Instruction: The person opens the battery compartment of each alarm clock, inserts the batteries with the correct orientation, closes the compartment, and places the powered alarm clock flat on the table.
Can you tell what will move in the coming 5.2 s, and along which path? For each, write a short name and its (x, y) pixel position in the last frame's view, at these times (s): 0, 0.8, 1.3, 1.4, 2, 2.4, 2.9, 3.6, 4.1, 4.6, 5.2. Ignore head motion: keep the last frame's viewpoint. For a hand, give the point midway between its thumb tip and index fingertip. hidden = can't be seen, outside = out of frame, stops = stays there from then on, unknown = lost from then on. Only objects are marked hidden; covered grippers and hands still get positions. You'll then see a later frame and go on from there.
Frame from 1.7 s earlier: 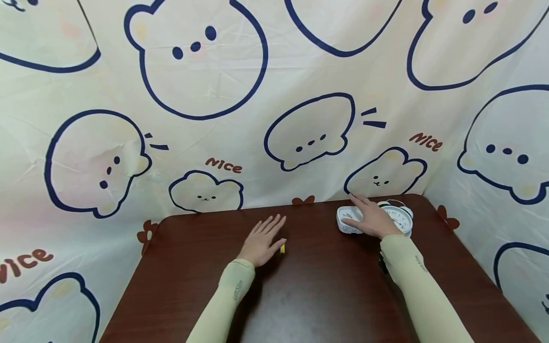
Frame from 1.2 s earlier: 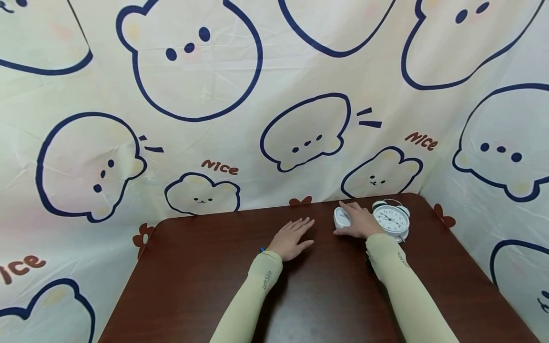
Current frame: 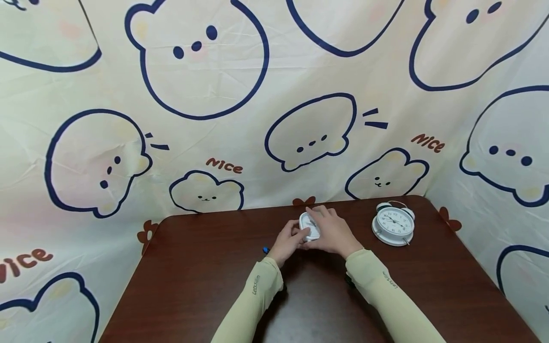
white square alarm clock: (310, 226) (302, 226) (299, 228) (299, 228) (299, 230) (299, 230) (300, 231) (302, 235) stops
left hand: (301, 225) (287, 224) (285, 226) (284, 226) (284, 227) (285, 228) (286, 228) (288, 232) stops
right hand: (299, 226) (310, 214) (305, 220) (304, 221) (302, 222) (303, 224) (303, 226) (305, 231) stops

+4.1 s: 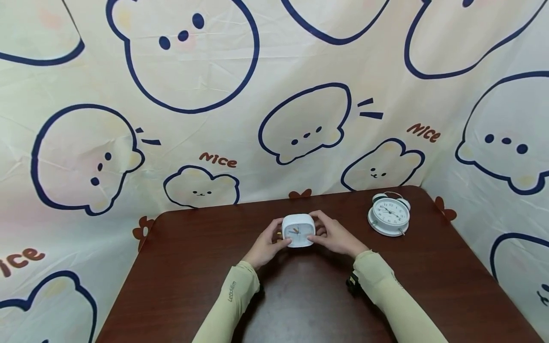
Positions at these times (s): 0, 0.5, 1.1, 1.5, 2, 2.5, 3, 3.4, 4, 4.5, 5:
left hand: (285, 230) (286, 231) (286, 230) (285, 228) (284, 229) (283, 229) (288, 233) (290, 232) (298, 230) stops
right hand: (302, 228) (302, 228) (302, 227) (301, 226) (301, 224) (300, 221) (303, 217) stops

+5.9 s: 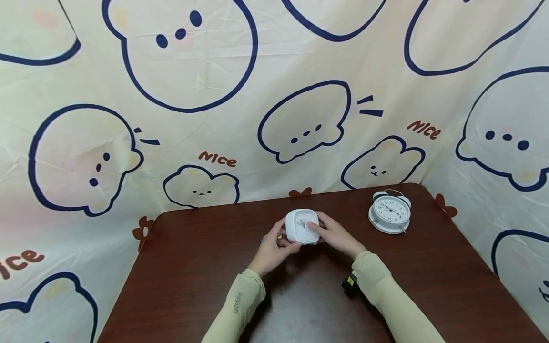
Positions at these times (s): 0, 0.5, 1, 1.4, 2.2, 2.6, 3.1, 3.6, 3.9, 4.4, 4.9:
white square alarm clock: (302, 227) (299, 228) (292, 226) (291, 227) (291, 228) (296, 225) (296, 225) (294, 226) (294, 228) stops
left hand: (291, 230) (285, 226) (279, 225) (278, 225) (278, 227) (278, 223) (279, 222) (274, 225) (274, 226) (277, 227) (283, 230)
right hand: (301, 219) (300, 221) (295, 226) (294, 227) (293, 227) (300, 226) (299, 229) (296, 233) (297, 237) (299, 236) (302, 231)

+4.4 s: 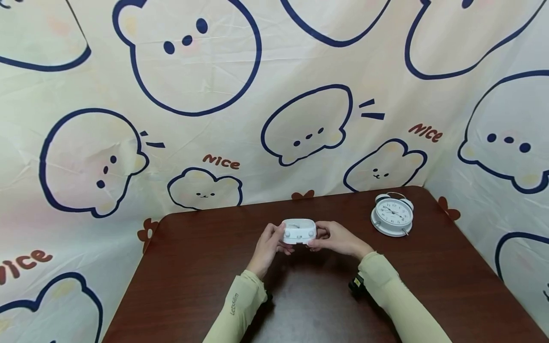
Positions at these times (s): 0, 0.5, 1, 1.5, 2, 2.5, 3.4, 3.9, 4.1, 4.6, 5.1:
left hand: (280, 228) (285, 231) (287, 230) (293, 231) (294, 231) (292, 230) (289, 227) (288, 226) stops

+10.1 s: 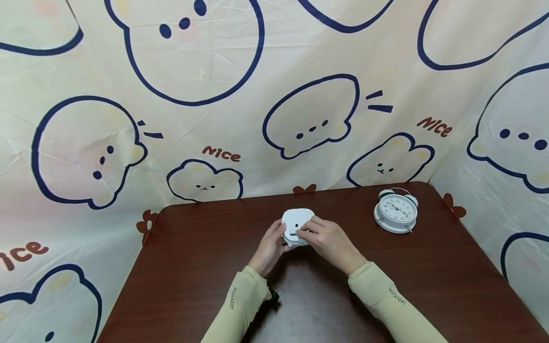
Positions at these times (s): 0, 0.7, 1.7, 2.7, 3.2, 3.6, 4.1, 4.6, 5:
white battery cover: (298, 237) (298, 235) (300, 233) (312, 218) (320, 215) (325, 213) (337, 210) (339, 213) (339, 222)
right hand: (295, 235) (296, 235) (301, 232) (311, 219) (317, 216) (322, 212) (333, 210) (337, 214) (337, 221)

